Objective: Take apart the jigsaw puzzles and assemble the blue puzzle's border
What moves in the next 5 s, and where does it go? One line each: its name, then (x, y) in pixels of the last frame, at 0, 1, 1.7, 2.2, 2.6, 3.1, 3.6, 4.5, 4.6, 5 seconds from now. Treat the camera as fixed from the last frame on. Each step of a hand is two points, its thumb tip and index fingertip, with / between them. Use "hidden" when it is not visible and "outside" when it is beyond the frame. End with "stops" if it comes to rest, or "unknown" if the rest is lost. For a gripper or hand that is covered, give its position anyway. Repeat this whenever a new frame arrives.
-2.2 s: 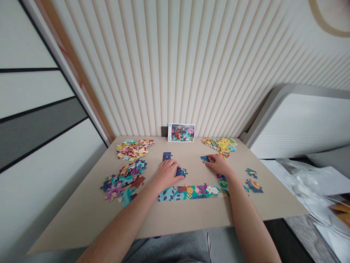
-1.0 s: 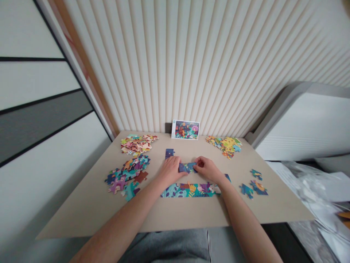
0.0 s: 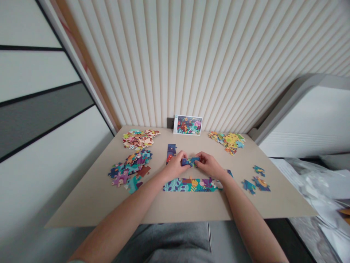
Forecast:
dark blue puzzle piece with small flower: (185, 161) (185, 156) (184, 156) (184, 158) (187, 156) (185, 155) (190, 157) (196, 155) (196, 158) (196, 158)
blue corner puzzle piece: (195, 161) (196, 156) (195, 156) (196, 157) (198, 156) (214, 152) (220, 151) stops
left hand: (189, 166)/(187, 160) (192, 162)/(189, 158) (192, 160)/(187, 156) (192, 163)/(188, 158) (188, 155)/(190, 156) (188, 154)/(188, 157) (192, 159)/(190, 158) (187, 161)/(191, 158) (189, 166)/(194, 162) (192, 170)/(197, 166)
right hand: (196, 162)/(196, 161) (195, 159)/(197, 164) (195, 157)/(196, 164) (195, 159)/(197, 165) (198, 156)/(198, 163) (213, 151)/(212, 150) (220, 149)/(221, 146) (200, 156)/(199, 150) (205, 155)/(203, 151) (225, 154)/(224, 152)

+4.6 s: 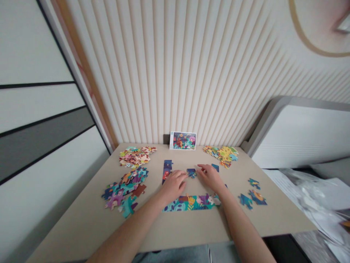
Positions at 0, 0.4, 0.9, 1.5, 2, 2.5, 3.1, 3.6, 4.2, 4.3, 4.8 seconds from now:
dark blue puzzle piece with small flower: (191, 173) (192, 173) (192, 174) (198, 163) stops
teal-blue puzzle edge piece: (246, 201) (246, 201) (246, 201) (246, 201) (246, 200) (232, 181) (199, 163) (190, 177) (188, 177) stops
left hand: (185, 182)/(190, 178) (188, 187)/(193, 182) (186, 183)/(190, 179) (169, 171)/(170, 166) (169, 171)/(170, 166) (169, 171)/(170, 166) (170, 171)/(172, 167) (185, 182)/(188, 171) (186, 184)/(188, 171) (185, 181)/(188, 171) (182, 175)/(185, 171)
right hand: (200, 170)/(199, 166) (220, 168)/(219, 166) (199, 174)/(195, 170) (204, 169)/(200, 166) (249, 206)/(247, 197) (235, 180)/(233, 176) (203, 166)/(201, 160) (194, 175)/(190, 170) (193, 174)/(190, 169) (193, 174)/(190, 169) (191, 179)/(187, 171)

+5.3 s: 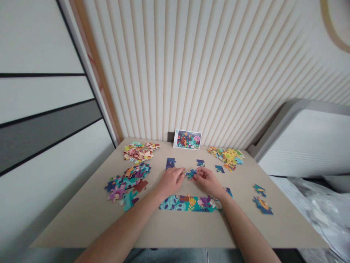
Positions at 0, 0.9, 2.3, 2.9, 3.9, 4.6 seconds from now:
dark blue puzzle piece with small flower: (201, 163) (199, 163) (177, 161) stops
teal-blue puzzle edge piece: (191, 174) (198, 173) hidden (198, 173) stops
left hand: (183, 174)/(187, 171) (167, 167)/(169, 163) (169, 171)/(175, 164) (168, 171)/(175, 165) (172, 175)/(181, 170) (174, 176)/(182, 174)
right hand: (194, 176)/(194, 175) (203, 167)/(200, 161) (179, 167)/(177, 166) (203, 173)/(200, 167) (204, 175)/(197, 170) (198, 177)/(196, 173)

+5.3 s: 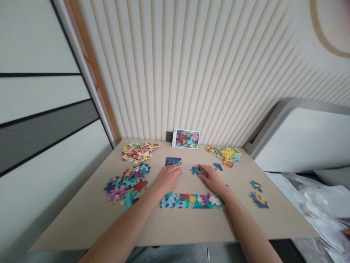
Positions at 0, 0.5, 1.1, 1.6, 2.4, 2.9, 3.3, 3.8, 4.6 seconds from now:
teal-blue puzzle edge piece: (195, 170) (188, 163) (185, 160) (184, 161) (192, 160) (199, 163) stops
blue puzzle piece with orange flower: (262, 202) (262, 202) (262, 202) (262, 202) (262, 202) (263, 202) (263, 202) (264, 196) (267, 195)
left hand: (175, 175)/(182, 173) (173, 175)/(179, 169) (171, 174)/(176, 166) stops
right hand: (200, 175)/(198, 166) (194, 166)/(189, 162) (188, 164)/(183, 163) (188, 164)/(185, 157) (196, 163)/(191, 158) (232, 175)/(229, 171) (258, 199)/(261, 198) (261, 192)/(262, 189) (255, 182)/(257, 181)

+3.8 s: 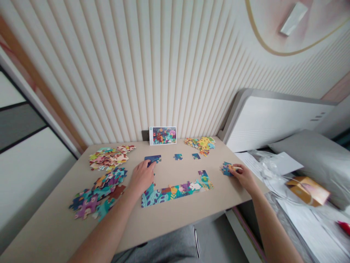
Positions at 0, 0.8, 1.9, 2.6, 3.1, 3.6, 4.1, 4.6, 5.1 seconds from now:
blue puzzle piece with teal and yellow leaves: (226, 164) (227, 163) (199, 162) (199, 162) (199, 162) (185, 161) (177, 160) (182, 159) (185, 159)
dark blue puzzle piece with orange markings: (227, 170) (226, 171) (226, 171) (219, 169) (204, 161) (192, 159) (183, 162) (186, 159) (195, 153)
left hand: (151, 170)/(156, 163) (151, 170)/(156, 163) (151, 171)/(156, 163) (151, 170)/(156, 163) (151, 170)/(156, 163) (152, 170)/(157, 163) (159, 169)/(165, 165) (176, 164)/(181, 158) (176, 164)/(178, 162)
right hand: (230, 170)/(232, 167) (227, 163)/(228, 161) (229, 176)/(229, 168) (216, 172)/(219, 166) (202, 166)/(200, 158) (188, 161)/(185, 157) (179, 166)/(178, 157) (182, 161)/(182, 156) (190, 154)/(190, 152)

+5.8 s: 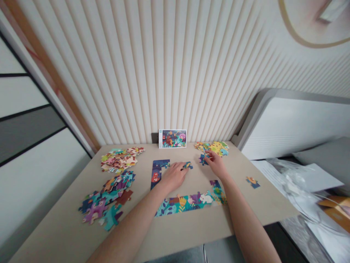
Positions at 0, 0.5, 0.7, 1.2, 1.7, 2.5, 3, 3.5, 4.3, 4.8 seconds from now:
dark blue puzzle piece with orange markings: (204, 159) (198, 166) (197, 166) stops
left hand: (184, 173)/(189, 170) (183, 173)/(187, 169) (184, 172)/(187, 169) (184, 171)/(187, 169) (184, 172)/(187, 169) (183, 172)/(186, 170) (183, 173)/(188, 170) (184, 173)/(188, 170) (183, 172)/(183, 166) (184, 169)/(185, 166)
right hand: (204, 157)/(204, 153) (196, 170)/(196, 162) (196, 170)/(193, 163) (197, 170)/(191, 162) (197, 170)/(190, 166) (206, 165)/(203, 160) (204, 167)/(200, 163) (203, 166)/(200, 164) (192, 169)/(188, 164) (192, 169)/(187, 165)

